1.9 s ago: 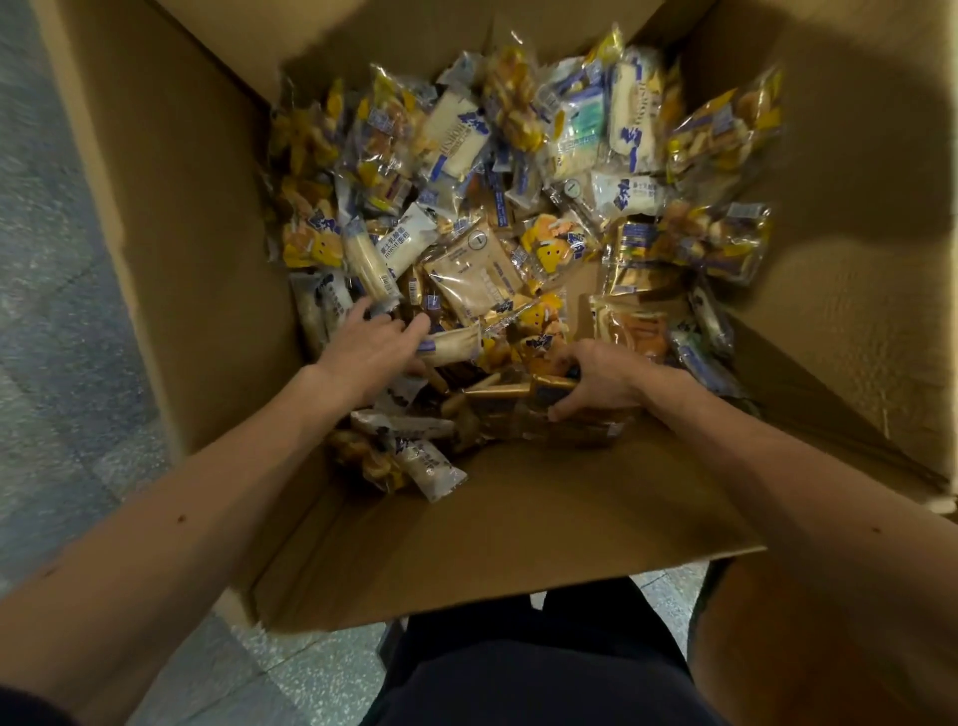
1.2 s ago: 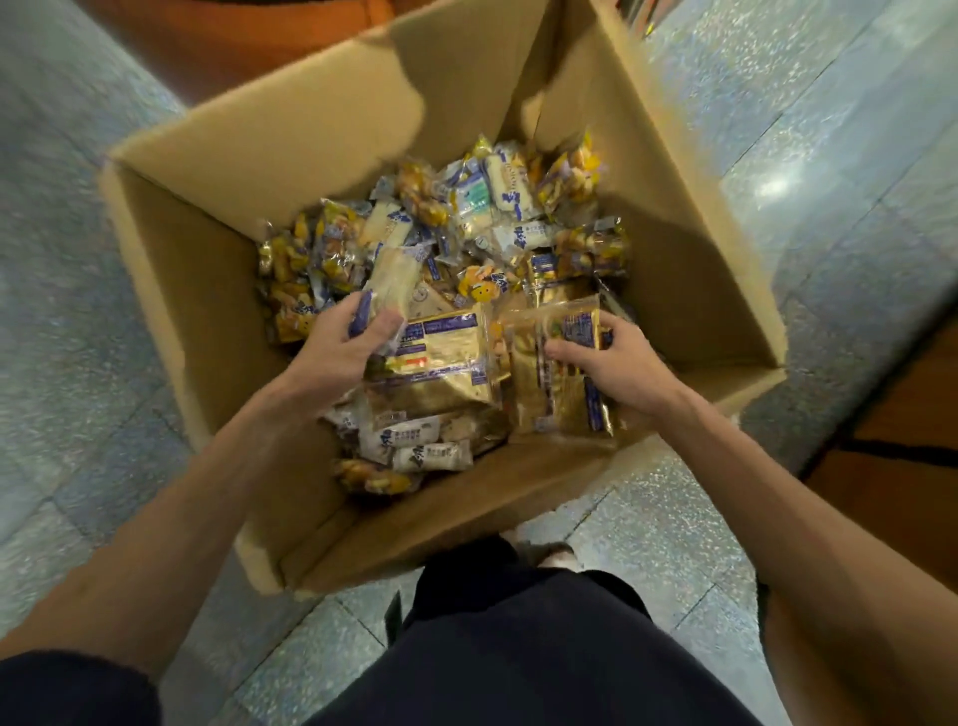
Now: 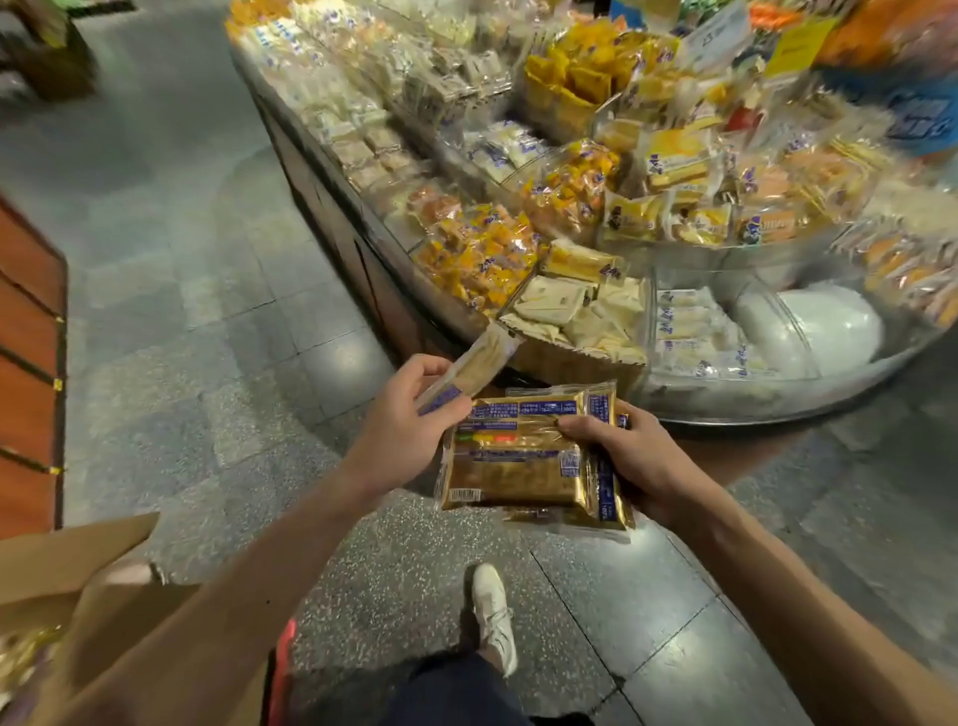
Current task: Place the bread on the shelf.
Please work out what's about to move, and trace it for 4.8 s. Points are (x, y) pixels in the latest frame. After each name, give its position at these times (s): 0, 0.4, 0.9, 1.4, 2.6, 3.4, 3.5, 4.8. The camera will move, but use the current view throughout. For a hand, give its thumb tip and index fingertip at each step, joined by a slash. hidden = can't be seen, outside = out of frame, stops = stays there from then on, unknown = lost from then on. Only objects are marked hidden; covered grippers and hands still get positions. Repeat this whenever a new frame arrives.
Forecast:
small white bread packet: (472, 370) (622, 290) (702, 290) (737, 265) (718, 247) hidden hidden hidden
gold square toast packet: (513, 449) (648, 345) (730, 327) (829, 271) (807, 237) (467, 191) (428, 189) (263, 57)
gold square toast packet: (602, 472) (723, 369) (784, 359) (873, 304) (844, 281) (498, 254) (465, 246) (328, 136)
gold square toast packet: (561, 516) (667, 389) (733, 370) hidden hidden hidden hidden hidden
left hand: (470, 398)/(464, 385) (619, 274)/(616, 298) (694, 304)/(696, 284) (731, 269)/(729, 258) (761, 224)/(725, 276) (446, 260)/(447, 195) (399, 245)/(403, 194) (273, 92)/(292, 109)
right hand: (558, 428)/(560, 415) (692, 327)/(687, 330) (759, 321)/(756, 329) (856, 274)/(857, 277) (814, 251)/(810, 253) (483, 188)/(475, 223) (446, 177)/(445, 220) (328, 118)/(334, 122)

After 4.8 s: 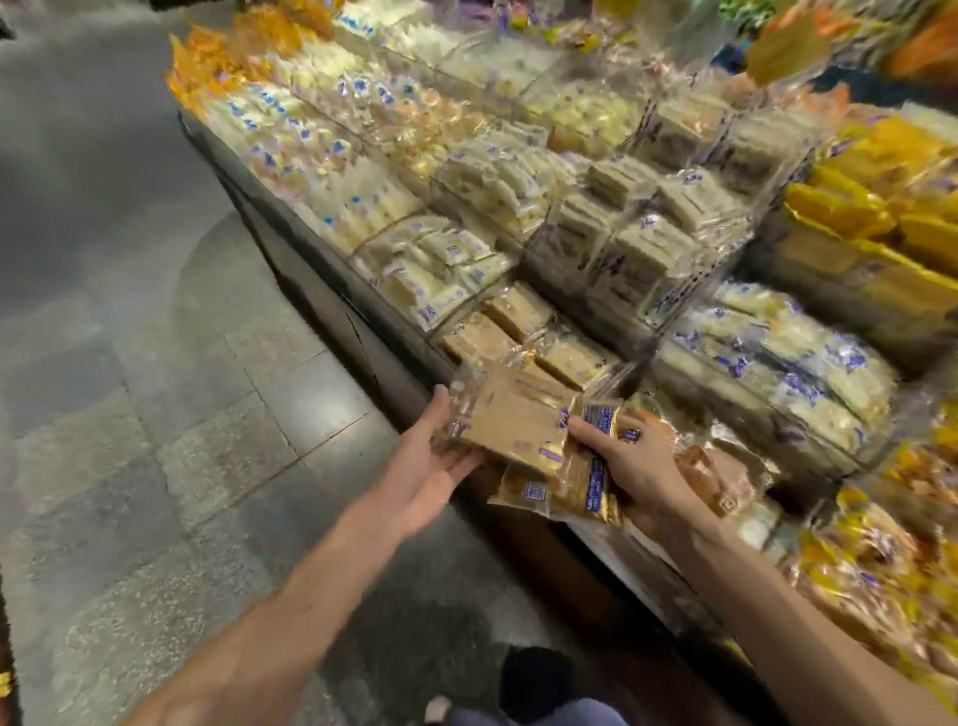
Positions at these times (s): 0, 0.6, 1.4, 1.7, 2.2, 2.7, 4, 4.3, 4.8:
gold square toast packet: (512, 419) (545, 252) (550, 297) (543, 306) (537, 237) (537, 237) hidden hidden hidden
gold square toast packet: (581, 472) (631, 371) (625, 384) (620, 387) (597, 355) (568, 324) (546, 391) stops
gold square toast packet: hidden (657, 396) (657, 410) (653, 412) (633, 393) (615, 376) (599, 341) (568, 299) (503, 344)
left hand: (452, 395)/(476, 405) (529, 321)/(513, 281) (553, 362)/(586, 360) (548, 367)/(559, 366) (562, 378)/(601, 349) (549, 307)/(558, 273) (613, 305)/(619, 328) (564, 278)/(570, 293) (494, 333)/(496, 307)
right hand: (570, 428)/(578, 429) (646, 342)/(653, 355) (638, 358)/(654, 366) (630, 359)/(646, 369) (626, 324)/(605, 348) (625, 350)/(631, 355) (660, 303)/(620, 319) (620, 279)/(604, 293) (514, 367)/(538, 370)

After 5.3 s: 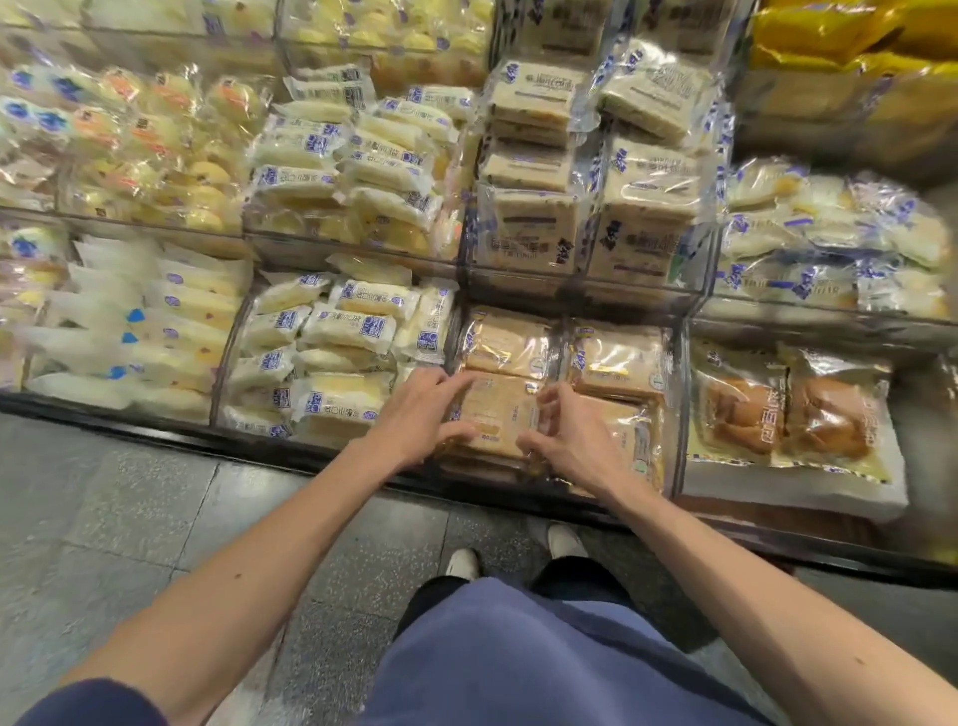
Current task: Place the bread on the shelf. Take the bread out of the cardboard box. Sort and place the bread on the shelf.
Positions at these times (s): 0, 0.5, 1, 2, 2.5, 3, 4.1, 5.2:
left hand: (478, 429)/(476, 366) (480, 417)/(470, 390) outside outside outside outside outside unknown
right hand: (519, 440)/(536, 403) (525, 442)/(547, 425) outside outside outside outside outside unknown

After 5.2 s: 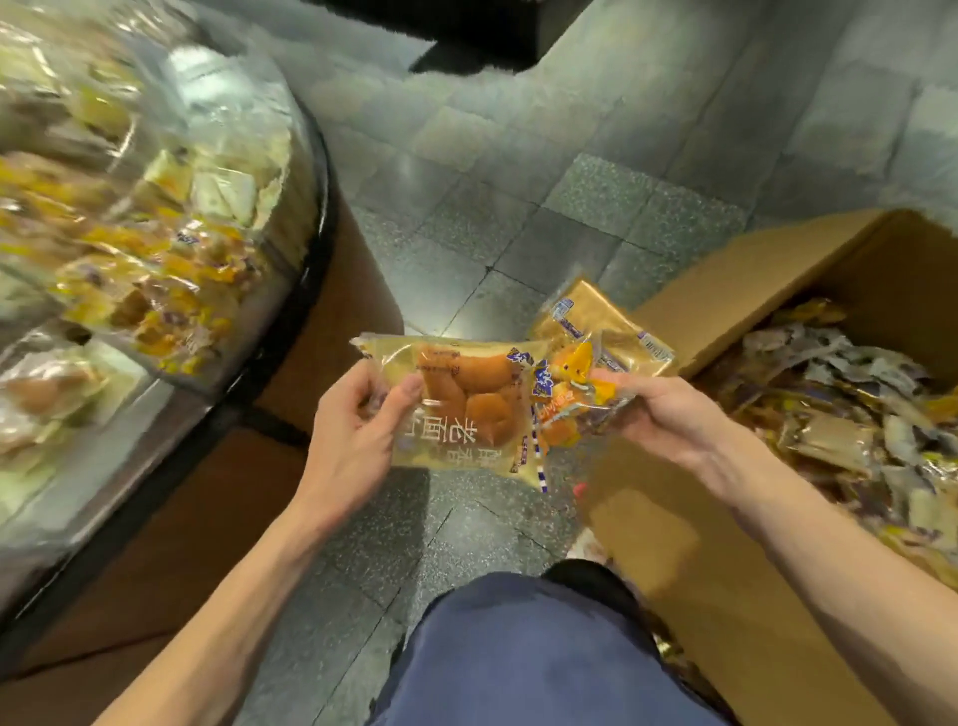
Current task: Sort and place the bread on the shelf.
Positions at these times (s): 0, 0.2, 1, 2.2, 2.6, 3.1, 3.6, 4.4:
clear packet of brown buns: (457, 407) (330, 449) (76, 418) (116, 454) (111, 474) stops
yellow cartoon mini bread packet: (569, 392) (408, 409) (69, 330) outside outside outside outside outside
gold square toast packet: (611, 337) (441, 351) (43, 281) outside outside outside outside (83, 96)
left hand: (420, 370)/(397, 396) (238, 438)/(246, 461) outside (9, 458)/(52, 471) outside outside outside (3, 171)/outside
right hand: (589, 381)/(563, 379) (413, 393)/(399, 394) (43, 336)/(53, 310) outside outside outside outside (57, 85)/(79, 99)

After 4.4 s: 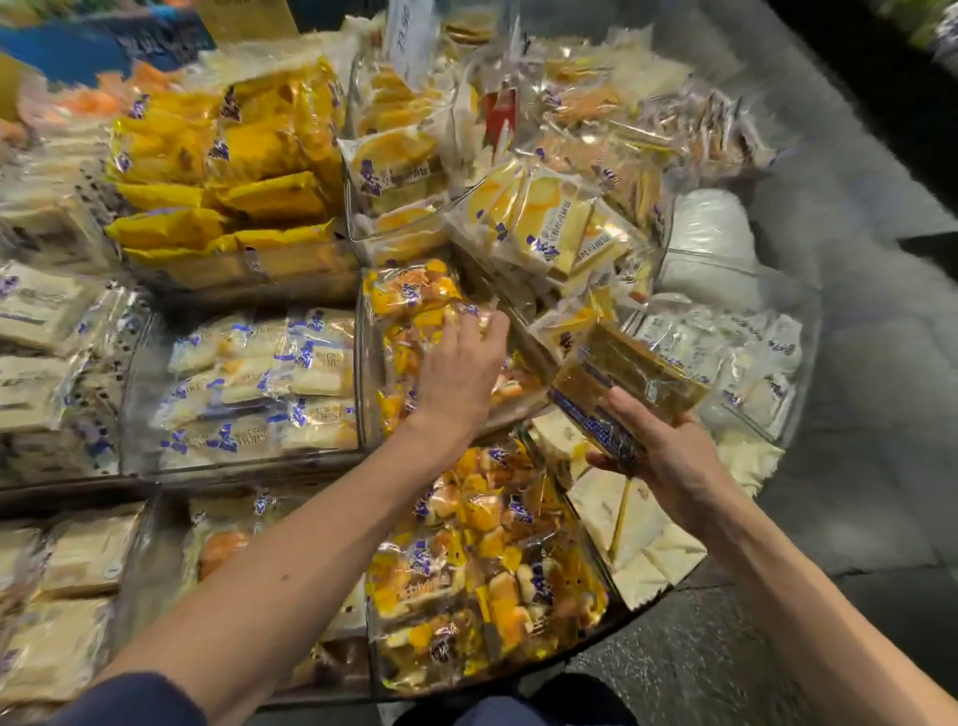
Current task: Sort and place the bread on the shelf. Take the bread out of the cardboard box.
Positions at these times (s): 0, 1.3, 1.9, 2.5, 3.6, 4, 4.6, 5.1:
gold square toast packet: (621, 392) (628, 390) (305, 551) outside outside outside hidden hidden
left hand: (462, 372)/(485, 326) (541, 375)/(514, 338) (259, 502)/(288, 474) outside outside outside outside outside
right hand: (612, 397)/(612, 387) (628, 388)/(613, 377) (311, 592)/(339, 470) outside outside outside outside outside

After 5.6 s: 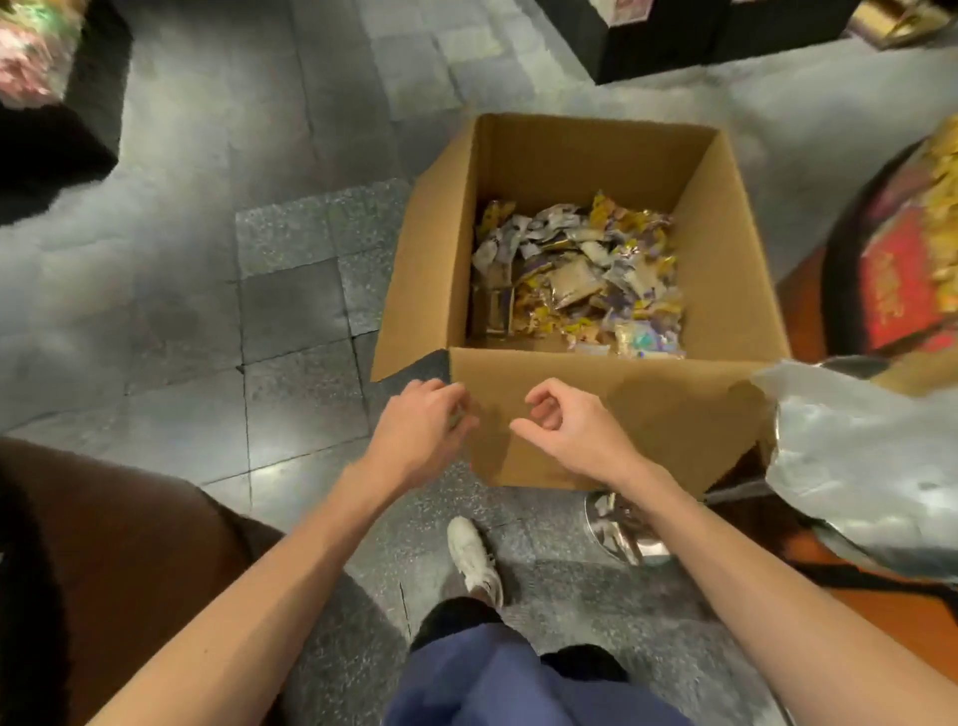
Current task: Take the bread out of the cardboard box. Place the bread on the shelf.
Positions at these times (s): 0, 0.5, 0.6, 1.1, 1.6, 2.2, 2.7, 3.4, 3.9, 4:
gold square toast packet: (573, 281) (573, 281) (573, 281) (573, 281) (563, 307) (550, 329) (564, 282) (425, 307) outside outside
yellow cartoon mini bread packet: hidden hidden hidden hidden hidden hidden hidden (475, 355) (54, 636) outside
white and blue bread packet: hidden (640, 281) (640, 281) (640, 281) (616, 287) (612, 296) (613, 275) (505, 289) (36, 497) outside
gold square toast packet: hidden hidden hidden hidden hidden hidden (599, 255) (509, 233) outside outside
left hand: (476, 419)/(466, 411) (558, 295)/(551, 302) (561, 284)/(552, 290) (581, 275)/(562, 262) (564, 309)/(551, 308) (556, 339)/(545, 310) (570, 283)/(547, 276) (424, 296)/(431, 309) outside outside
right hand: (508, 422)/(523, 407) (645, 260)/(658, 286) (647, 254)/(658, 290) (632, 277)/(653, 277) (611, 294)/(619, 268) (605, 303)/(618, 291) (599, 266)/(620, 258) (489, 278)/(484, 279) outside outside

